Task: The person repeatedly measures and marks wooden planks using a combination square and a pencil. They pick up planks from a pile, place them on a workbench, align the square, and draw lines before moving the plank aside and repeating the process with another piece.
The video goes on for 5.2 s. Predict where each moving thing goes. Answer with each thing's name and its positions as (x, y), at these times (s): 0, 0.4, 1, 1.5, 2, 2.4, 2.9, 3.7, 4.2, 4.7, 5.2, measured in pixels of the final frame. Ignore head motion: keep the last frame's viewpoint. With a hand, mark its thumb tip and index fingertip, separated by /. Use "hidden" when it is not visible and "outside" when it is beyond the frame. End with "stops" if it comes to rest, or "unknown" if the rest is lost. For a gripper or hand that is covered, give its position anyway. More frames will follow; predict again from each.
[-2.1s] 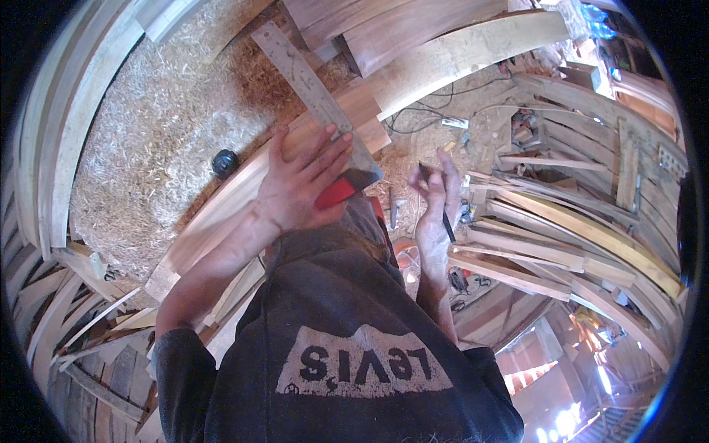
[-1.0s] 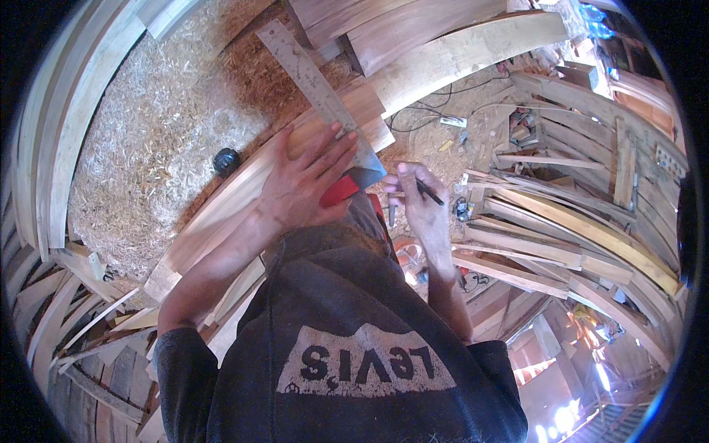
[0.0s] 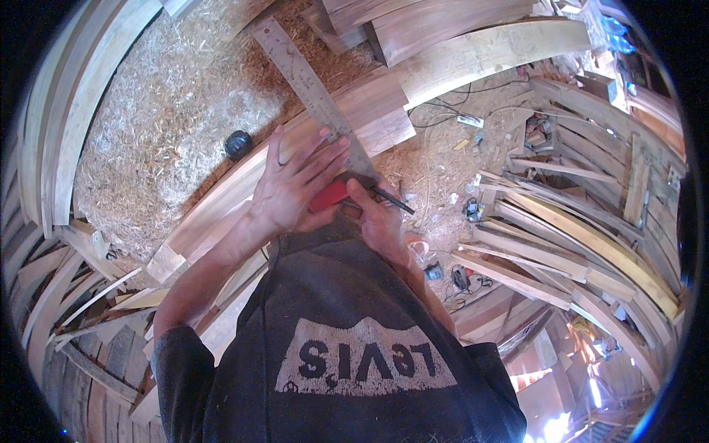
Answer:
metal try square with red handle: (321, 109) (321, 107) (323, 109) (325, 108) (326, 109) (320, 114) (320, 112) (320, 110) (324, 112) (329, 146) (165, 233)
black pencil: (390, 198) (390, 197) (422, 193) (391, 179) (385, 193) (379, 197) (380, 196) (386, 163) (405, 164) (376, 227) (240, 267)
left hand: (332, 208)/(346, 155) (332, 208)/(345, 155) (335, 206)/(347, 151) (336, 207)/(346, 151) (335, 206)/(345, 151) (328, 208)/(340, 155) (329, 207)/(341, 156) (332, 208)/(340, 155) (335, 203)/(342, 152) (328, 216)/(316, 176) (224, 308)/(195, 237)
right hand: (353, 182)/(350, 172) (353, 181)/(351, 169) (404, 169)/(412, 151) (373, 162)/(375, 150) (360, 177)/(353, 167) (347, 182)/(344, 169) (350, 180)/(344, 168) (369, 151)/(368, 141) (380, 158)/(380, 154) (333, 223)/(331, 203) (232, 260)/(202, 244)

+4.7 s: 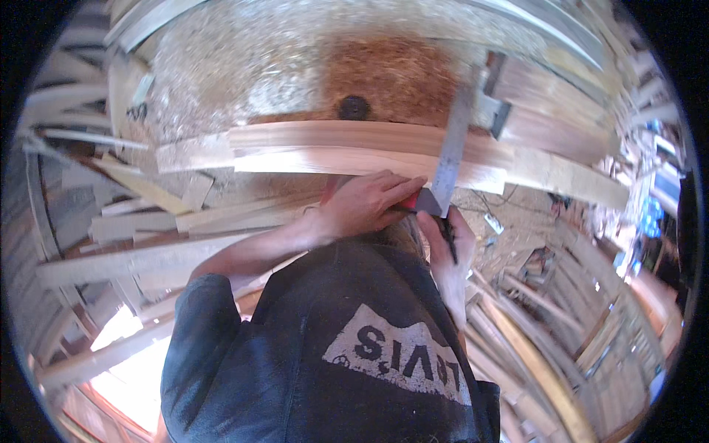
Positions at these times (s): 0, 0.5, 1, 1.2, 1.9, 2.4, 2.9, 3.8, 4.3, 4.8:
metal try square with red handle: (450, 161) (266, 115) (293, 144) (296, 153) (296, 154) (297, 153) (298, 162) (302, 160) (298, 158) (295, 157)
black pencil: (449, 238) (339, 191) (356, 88) (360, 94) (360, 98) (359, 99) (264, 100) (259, 97) (351, 88) (356, 88)
left hand: (403, 211)/(419, 175) (293, 217)/(290, 142) (360, 142)/(337, 109) (347, 113)/(316, 90) (347, 112)/(314, 93) (345, 111)/(313, 93) (347, 110)/(328, 98) (351, 105)/(329, 94) (345, 107)/(323, 93) (340, 106)/(319, 94)
right hand: (420, 215)/(422, 201) (318, 184)/(304, 150) (334, 98)/(327, 90) (349, 105)/(333, 99) (344, 114)/(332, 104) (344, 113)/(332, 105) (261, 122)/(267, 122) (258, 113)/(265, 112) (338, 112)/(332, 101) (343, 110)/(334, 103)

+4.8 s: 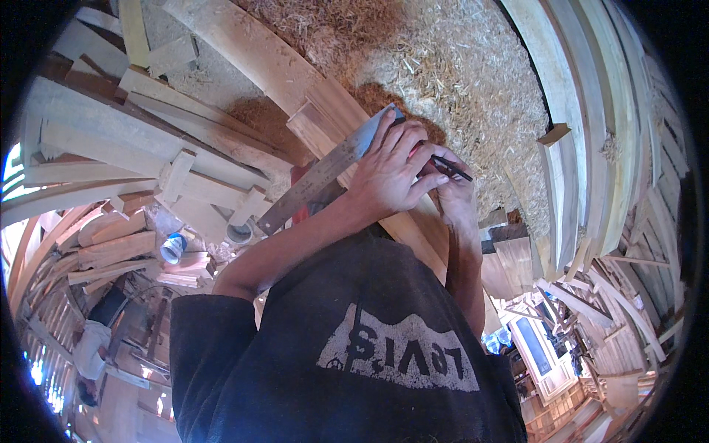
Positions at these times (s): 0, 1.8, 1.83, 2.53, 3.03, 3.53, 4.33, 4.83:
metal try square with red handle: (346, 154) (349, 159) (352, 161) (327, 142) (327, 138) (317, 144) (322, 141) (324, 132)
black pencil: (452, 167) (494, 133) (490, 144) (441, 152) (438, 151) (336, 92) (335, 80) (429, 127)
left hand: (441, 179)/(436, 149) (449, 195)/(435, 157) (449, 199)/(437, 160) (432, 159)/(422, 132) (428, 153)/(418, 128) (423, 150)/(414, 130) (422, 140)/(416, 124) (413, 128)/(410, 106)
right hand: (424, 166)/(422, 150) (466, 128)/(456, 111) (464, 145)/(456, 125) (416, 151)/(414, 133) (415, 148)/(411, 131) (326, 106)/(328, 101) (321, 90)/(337, 82) (412, 125)/(406, 104)

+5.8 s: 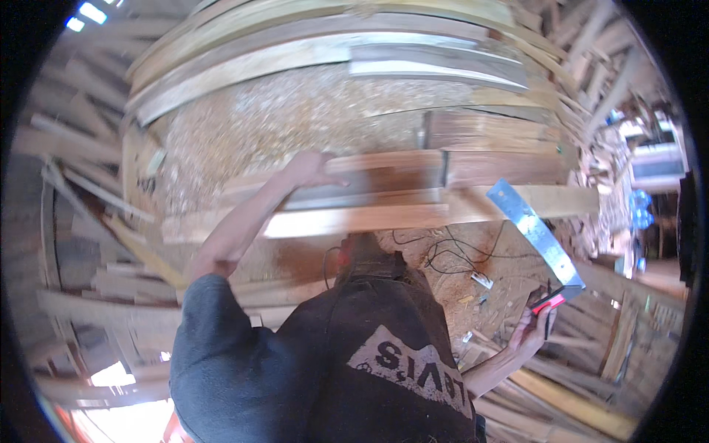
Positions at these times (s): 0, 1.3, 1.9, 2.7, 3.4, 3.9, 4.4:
metal try square with red handle: (547, 246) (573, 239) (580, 252) (521, 291) (474, 319) (436, 271) (394, 229)
black pencil: (547, 315) hidden hidden (487, 351) (433, 363) (408, 328) (377, 269)
short wooden plank with stepped edge: (354, 195) (334, 219) (340, 232) (345, 219) (361, 213) (357, 209) (349, 215)
left hand: (347, 186)/(336, 159) (372, 250)/(393, 207) (372, 261)/(393, 232) (328, 242)/(342, 208) (407, 252)/(433, 216) (351, 241)/(378, 200) (358, 240)/(375, 188)
right hand: (549, 309)/(554, 296) (533, 267)/(539, 254) (539, 289)/(546, 274) (490, 329)/(501, 327) (441, 355)/(445, 351) (415, 311)/(421, 306) (375, 252)/(377, 250)

